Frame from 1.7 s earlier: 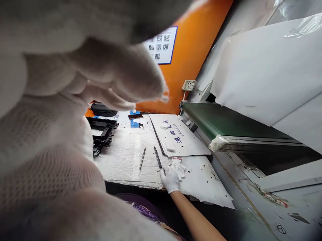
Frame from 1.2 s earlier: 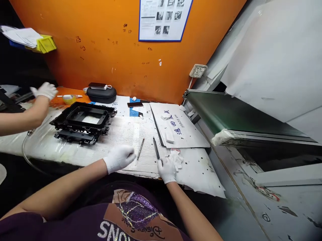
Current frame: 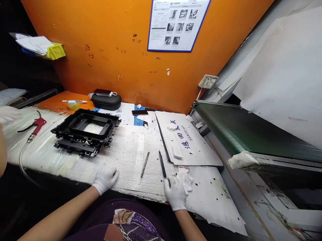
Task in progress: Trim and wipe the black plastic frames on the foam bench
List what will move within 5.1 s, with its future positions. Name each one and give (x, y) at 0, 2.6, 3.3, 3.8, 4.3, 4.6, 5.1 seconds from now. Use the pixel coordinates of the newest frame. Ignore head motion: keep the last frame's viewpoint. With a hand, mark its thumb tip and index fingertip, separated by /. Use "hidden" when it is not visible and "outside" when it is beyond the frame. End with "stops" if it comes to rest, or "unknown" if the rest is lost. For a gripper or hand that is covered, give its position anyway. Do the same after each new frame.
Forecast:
left hand: (117, 171)/(113, 177) (119, 162)/(122, 157) unknown

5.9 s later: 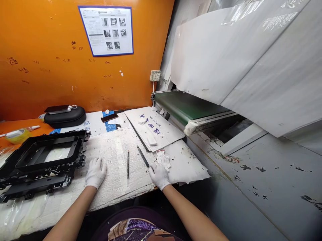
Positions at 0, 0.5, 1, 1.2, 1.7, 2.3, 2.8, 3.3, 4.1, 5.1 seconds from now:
thin metal scraper tool: (128, 165) (128, 165) (128, 165) (128, 165) (128, 165) (128, 165) (128, 165) (126, 159) (152, 159) (153, 156)
right hand: (152, 167)/(150, 169) (152, 167)/(150, 169) (152, 167)/(150, 169) (152, 167)/(150, 169) (152, 167)/(150, 170) (144, 161)/(143, 157) (141, 164)/(140, 162) (127, 167)/(125, 166) (154, 165)/(152, 162) (156, 163)/(153, 159)

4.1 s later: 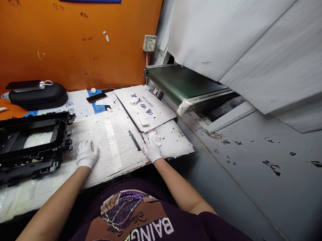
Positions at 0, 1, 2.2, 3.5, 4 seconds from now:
right hand: (146, 144)/(144, 142) (148, 143)/(144, 139) (139, 136)/(140, 136) (140, 140)/(139, 140) (140, 140)/(139, 140)

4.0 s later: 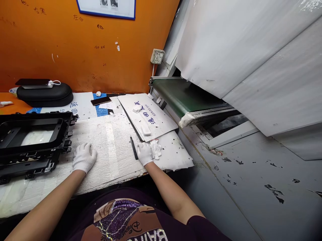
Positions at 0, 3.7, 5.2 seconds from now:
black plastic frame: (31, 134) (107, 152) (104, 146)
right hand: (139, 147)/(138, 147) (113, 183)/(112, 173) (135, 149)/(136, 147)

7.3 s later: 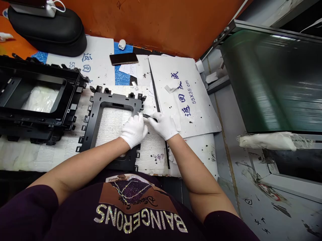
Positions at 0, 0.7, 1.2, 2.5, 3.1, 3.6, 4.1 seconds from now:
black plastic frame: (112, 129) (112, 127) (113, 131) (107, 179) (107, 176) (108, 182) (110, 189)
black utility knife: (150, 118) (159, 123) (147, 143) outside outside outside outside
left hand: (144, 126)/(140, 113) (146, 127)/(141, 114) (137, 169)/(131, 151) outside/(130, 177) (123, 239)/(133, 179) outside/(142, 195) outside/(144, 210)
right hand: (149, 118)/(150, 121) (160, 125)/(159, 122) (142, 145)/(140, 147) outside outside outside outside

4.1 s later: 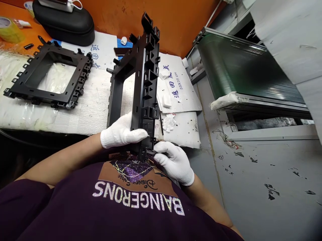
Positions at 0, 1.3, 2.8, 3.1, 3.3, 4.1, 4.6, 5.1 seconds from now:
black plastic frame: (136, 90) (142, 91) (137, 88) (137, 89) (138, 93) (122, 88) (129, 85) (131, 76)
black utility knife: (155, 153) (159, 153) (187, 134) (151, 138) (150, 138) (155, 134) (157, 125) (161, 133)
left hand: (150, 133)/(151, 120) (153, 139)/(150, 125) (141, 123)/(142, 114) (138, 117)/(146, 113) (146, 122)/(146, 119) (99, 48)/(123, 68) (128, 91)/(137, 74) (139, 99)/(128, 72)
right hand: (153, 153)/(154, 155) (158, 155)/(159, 159) (167, 133)/(166, 124) (139, 140)/(142, 130) (138, 135)/(140, 135) (143, 133)/(144, 124) (147, 124)/(143, 117) (161, 134)/(153, 128)

